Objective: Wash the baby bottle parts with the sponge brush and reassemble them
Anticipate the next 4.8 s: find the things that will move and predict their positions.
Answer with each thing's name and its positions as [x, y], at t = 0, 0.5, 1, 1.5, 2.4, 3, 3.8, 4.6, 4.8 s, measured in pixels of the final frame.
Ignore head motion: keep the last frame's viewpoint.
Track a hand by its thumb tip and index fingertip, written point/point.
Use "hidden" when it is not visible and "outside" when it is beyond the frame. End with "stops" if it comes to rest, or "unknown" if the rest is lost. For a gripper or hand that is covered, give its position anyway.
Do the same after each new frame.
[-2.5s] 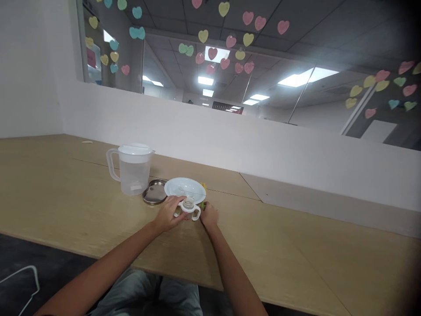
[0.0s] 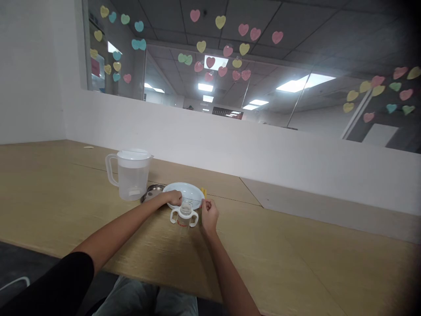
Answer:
yellow sponge brush with green handle: [205, 196] [205, 196] [205, 196] [205, 196] [205, 196] [212, 181] [189, 193] [207, 182] [207, 182]
small clear silicone nipple: hidden hidden [183, 191] [187, 180] [182, 184] [185, 178] [188, 171] [161, 187] [159, 191]
left hand: [184, 204]/[179, 205] [181, 196]/[184, 197] [185, 192]/[185, 193] [184, 180]/[186, 182] [179, 184]/[183, 183] [183, 182]/[184, 183] [186, 173]/[184, 172] [158, 189]/[158, 190] [158, 194]/[158, 192]
right hand: [204, 199]/[203, 203] [199, 200]/[202, 202] [198, 199]/[196, 201] [211, 197]/[205, 198] [205, 208]/[205, 213] [213, 201]/[212, 196] [200, 207]/[198, 202] [213, 201]/[211, 198] [213, 201]/[211, 198]

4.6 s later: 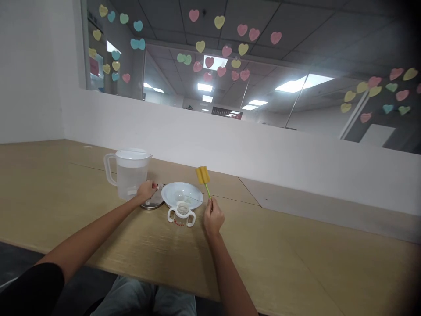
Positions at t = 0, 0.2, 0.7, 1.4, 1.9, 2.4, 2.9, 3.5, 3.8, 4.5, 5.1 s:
yellow sponge brush with green handle: [205, 182] [205, 181] [201, 182] [192, 187] [183, 199] [183, 199] [183, 200] [182, 199] [181, 200] [185, 193] [185, 192]
clear plastic bottle cap: [181, 195] [181, 195] [181, 192] [170, 187] [167, 193] [172, 195] [176, 195] [175, 195] [172, 194] [156, 187] [153, 191]
left hand: [157, 189]/[157, 189] [157, 193]/[157, 192] [181, 199]/[182, 192] [165, 186]/[167, 182] [160, 194]/[165, 186] [170, 201]/[170, 186] [171, 203]/[173, 188] [171, 202]/[172, 189] [170, 200]/[169, 187] [154, 188]/[152, 181] [153, 192]/[145, 178]
right hand: [211, 200]/[209, 197] [211, 200]/[210, 198] [209, 201]/[207, 198] [203, 203]/[201, 205] [199, 209]/[200, 215] [200, 210]/[201, 217] [199, 209]/[200, 216] [198, 208]/[199, 215] [197, 209]/[198, 213] [200, 206]/[200, 213] [200, 206]/[200, 212]

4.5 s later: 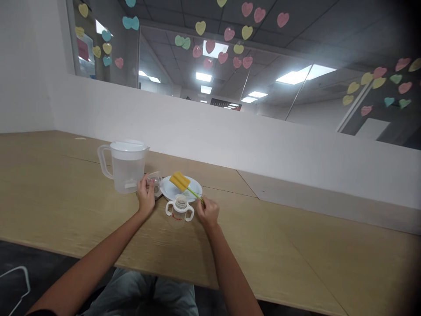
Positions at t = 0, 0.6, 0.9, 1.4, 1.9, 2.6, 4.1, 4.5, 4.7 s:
left hand: [152, 181]/[150, 174] [151, 185]/[143, 171] [155, 189]/[151, 176] [156, 192]/[155, 183] [155, 192]/[158, 188] [156, 190]/[153, 193] [158, 187]/[160, 188] [174, 185]/[178, 185] [181, 189]/[182, 188]

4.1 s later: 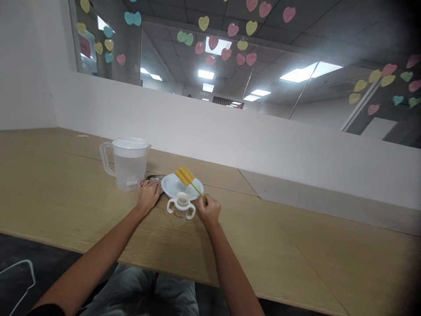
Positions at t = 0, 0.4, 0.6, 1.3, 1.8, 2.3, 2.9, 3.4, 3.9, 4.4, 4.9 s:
clear silicone spout: hidden hidden hidden hidden [184, 187] [184, 181] [167, 183] [167, 181] [171, 182] [166, 182] [164, 181]
left hand: [159, 185]/[161, 186] [175, 183]/[179, 183] [182, 187]/[184, 186] [187, 195]/[186, 194] [186, 194]/[185, 191] [187, 187]/[185, 182] [169, 185]/[167, 182] [166, 184]/[166, 186] [170, 186]/[168, 181] [168, 185]/[166, 179] [166, 183]/[165, 179]

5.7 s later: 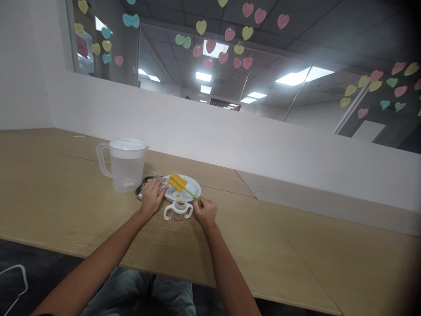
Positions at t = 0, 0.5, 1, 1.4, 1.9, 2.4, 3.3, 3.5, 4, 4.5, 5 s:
clear silicone spout: [166, 183] [163, 183] [163, 181] [165, 183] [158, 180] [149, 183] stops
left hand: [167, 187]/[166, 181] [165, 185]/[163, 179] [161, 185]/[162, 180] [167, 188]/[166, 181] [160, 183]/[158, 177] [148, 181]/[150, 177] [170, 192]/[173, 193] [176, 194]/[176, 197] [178, 198]/[178, 200] [177, 198]/[174, 201] [175, 196]/[172, 199]

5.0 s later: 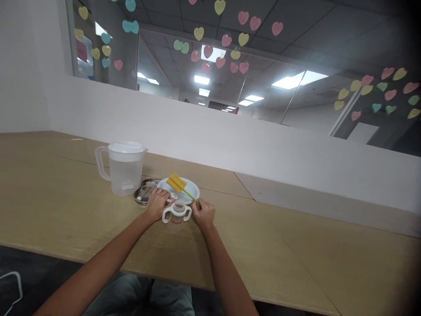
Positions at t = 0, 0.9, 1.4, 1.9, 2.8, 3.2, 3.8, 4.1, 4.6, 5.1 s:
white bottle collar ring: [171, 197] [167, 195] [163, 184] [162, 183] [159, 184] [159, 186] [162, 188] [164, 190] [167, 189] [151, 182]
left hand: [173, 199]/[171, 201] [171, 194]/[168, 196] [159, 186]/[160, 186] [160, 187]/[160, 188] [163, 188]/[157, 180] [162, 189]/[158, 179] [164, 191]/[162, 181] [163, 191]/[164, 183] [167, 196]/[169, 184] [155, 182]/[147, 175]

